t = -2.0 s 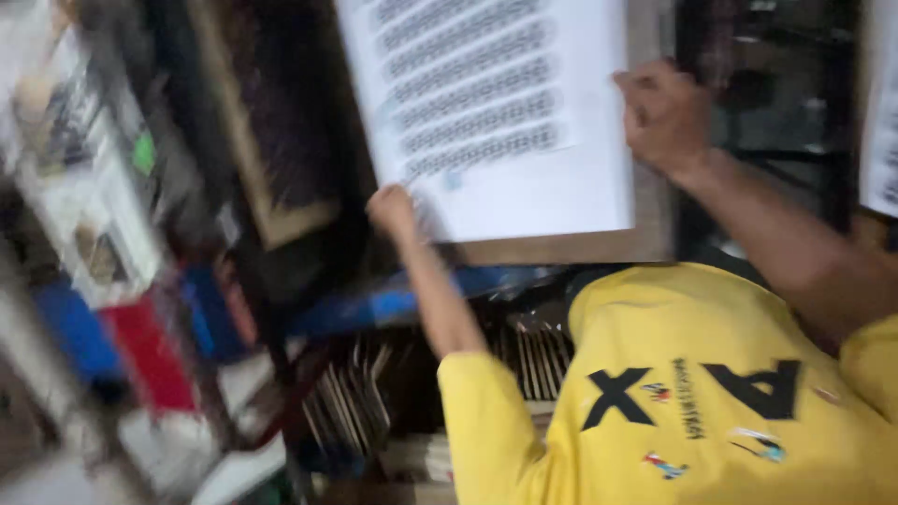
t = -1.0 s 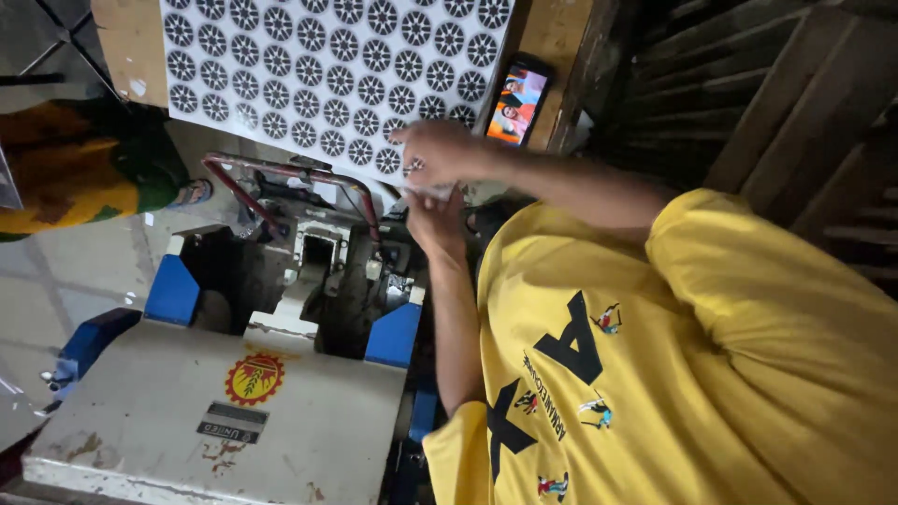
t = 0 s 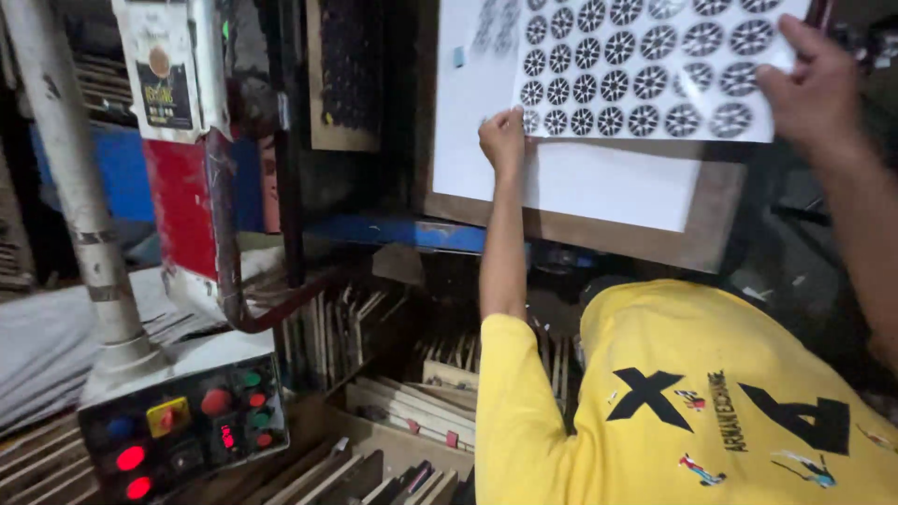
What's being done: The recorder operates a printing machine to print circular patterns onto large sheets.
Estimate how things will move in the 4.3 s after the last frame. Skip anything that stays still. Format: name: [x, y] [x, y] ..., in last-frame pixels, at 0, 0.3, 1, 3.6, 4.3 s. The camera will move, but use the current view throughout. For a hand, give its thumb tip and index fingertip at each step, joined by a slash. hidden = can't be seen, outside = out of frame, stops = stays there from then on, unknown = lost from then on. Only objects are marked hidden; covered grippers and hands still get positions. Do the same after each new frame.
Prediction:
white sheet with black circular patterns: [648, 49] [588, 60] hidden hidden hidden
left hand: [518, 108]/[522, 118] [486, 113]/[486, 120] [716, 211]/[719, 202] [713, 197]/[706, 197] [838, 105]/[834, 107]
right hand: [772, 68]/[791, 24] [702, 89]/[702, 59] [840, 218]/outside outside outside

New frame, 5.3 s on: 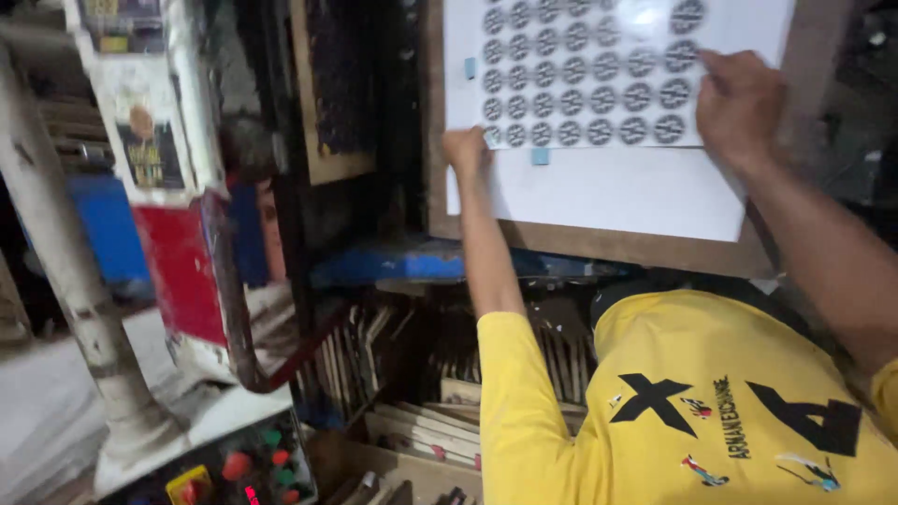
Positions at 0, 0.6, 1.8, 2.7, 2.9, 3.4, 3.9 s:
white sheet with black circular patterns: outside outside [873, 125] [537, 16] hidden hidden hidden
left hand: [480, 129]/[483, 140] [760, 231]/[760, 222] [748, 203]/[750, 203] [454, 159]/[448, 152] [590, 228]/[589, 213] [789, 252]/[782, 251] outside
right hand: [717, 88]/[703, 65] [874, 219]/outside outside [775, 135]/[770, 112] [892, 194]/outside [875, 225]/[874, 214] unknown

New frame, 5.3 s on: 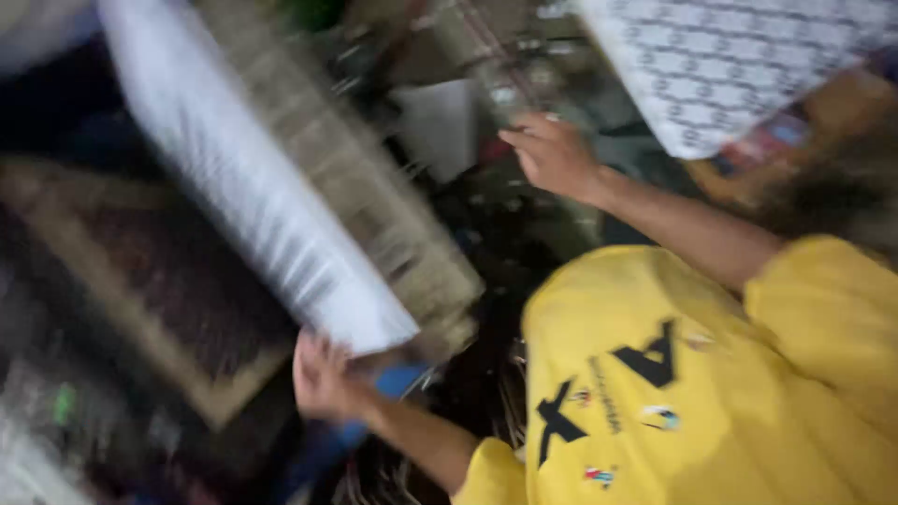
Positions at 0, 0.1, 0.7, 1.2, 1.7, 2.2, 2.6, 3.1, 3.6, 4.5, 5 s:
white sheet with black circular patterns: [730, 56] [730, 56] outside [690, 25] [398, 172] [317, 199] hidden hidden hidden hidden hidden
white sheet with black circular patterns: hidden hidden hidden [712, 70] [712, 70] [712, 70] [712, 70] [594, 21] [563, 41] [407, 163] hidden
left hand: [323, 344]/[305, 333] [389, 329]/[401, 316] [595, 162]/[604, 168] [594, 127]/[587, 107] [369, 255]/[376, 255] [326, 304]/[331, 305] [471, 246]/[473, 239] [611, 150]/[616, 154] [599, 112]/[589, 84] [361, 270]/[367, 273] [445, 296]/[454, 287]
right hand: [525, 148]/[505, 131] [596, 142]/[594, 100] [595, 149]/[596, 148] [737, 90]/[734, 66] [496, 109]/[478, 87] [463, 151]/[436, 138] [606, 118]/[627, 55] [612, 125]/[612, 80] [751, 89]/[747, 57] [473, 158]/[458, 144] [645, 114]/[651, 70]

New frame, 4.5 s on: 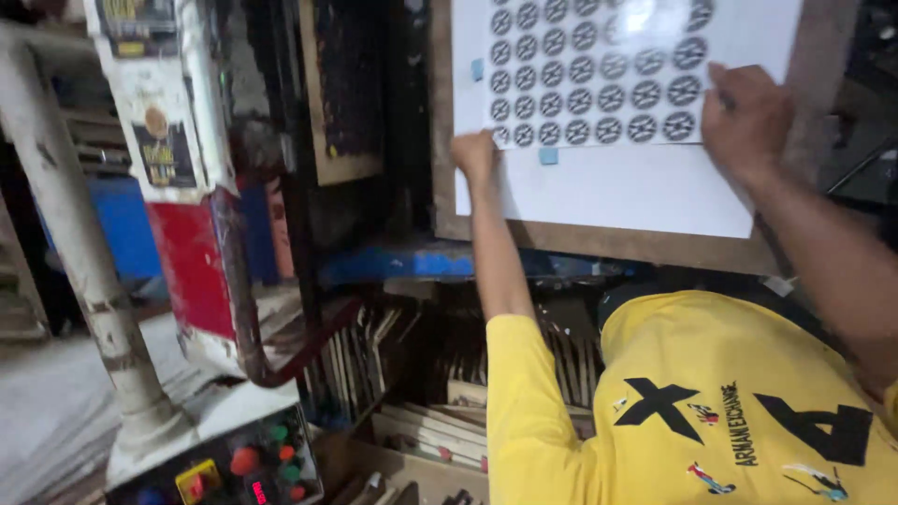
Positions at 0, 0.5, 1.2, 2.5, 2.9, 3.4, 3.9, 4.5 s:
white sheet with black circular patterns: outside outside outside [614, 44] outside hidden hidden hidden
left hand: [483, 131]/[484, 138] [604, 201]/[613, 201] [896, 176]/[894, 185] [489, 128]/[489, 135] [559, 173]/[559, 163] [843, 244]/[838, 246] outside [530, 164]/[534, 157]
right hand: [715, 96]/[716, 70] outside outside [742, 89]/[732, 70] outside [892, 196]/outside unknown

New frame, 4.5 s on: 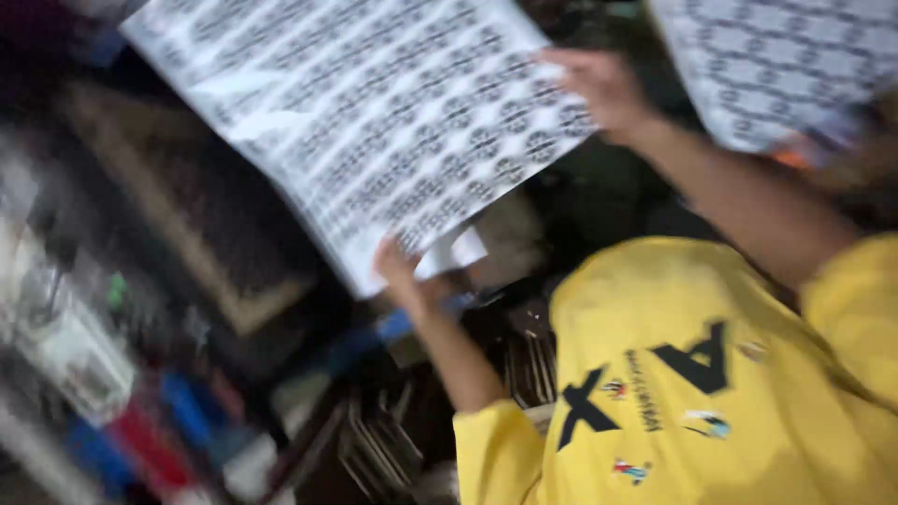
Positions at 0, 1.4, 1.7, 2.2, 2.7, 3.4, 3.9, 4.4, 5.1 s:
white sheet with black circular patterns: [779, 59] [779, 59] outside outside [414, 124] hidden hidden hidden hidden
white sheet with black circular patterns: hidden hidden hidden [875, 7] [875, 7] [875, 7] [875, 7] outside [445, 112]
left hand: [389, 244]/[392, 236] [665, 161]/[664, 162] [695, 91]/[702, 91] [512, 181]/[519, 184] [393, 194]/[400, 199] [461, 230]/[466, 219] [685, 166]/[684, 162] [669, 73]/[670, 66] [401, 198]/[406, 201]
right hand: [561, 82]/[541, 59] [681, 114]/[689, 74] [770, 69]/[808, 17] [707, 115]/[695, 80] [521, 110]/[510, 81] [691, 104]/[692, 59] [695, 121]/[699, 74] unknown

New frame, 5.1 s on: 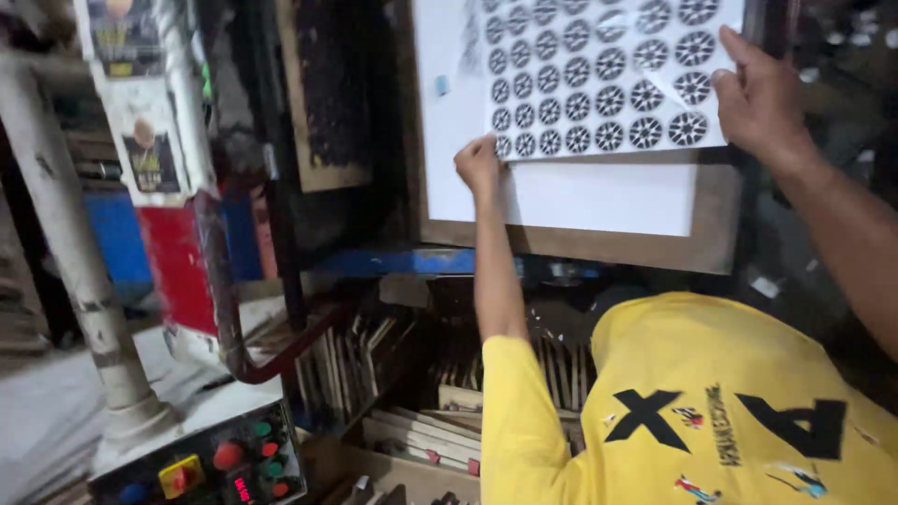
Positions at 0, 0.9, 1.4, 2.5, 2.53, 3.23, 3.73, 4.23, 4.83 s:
white sheet with black circular patterns: hidden outside outside [602, 63] [601, 65] hidden hidden hidden hidden
white sheet with black circular patterns: hidden hidden hidden hidden hidden outside outside outside [629, 59]
left hand: [489, 135]/[490, 140] [678, 215]/[682, 206] [825, 207]/[821, 217] [494, 132]/[496, 137] [491, 129]/[492, 134] [578, 210]/[588, 203] [848, 233]/[841, 235] outside [522, 159]/[520, 153]
right hand: [713, 75]/[718, 41] [875, 192]/outside [854, 195]/[855, 188] [712, 79]/[717, 41] [705, 78]/[711, 39] [855, 173]/outside [872, 188]/[892, 162] outside [820, 78]/[813, 43]

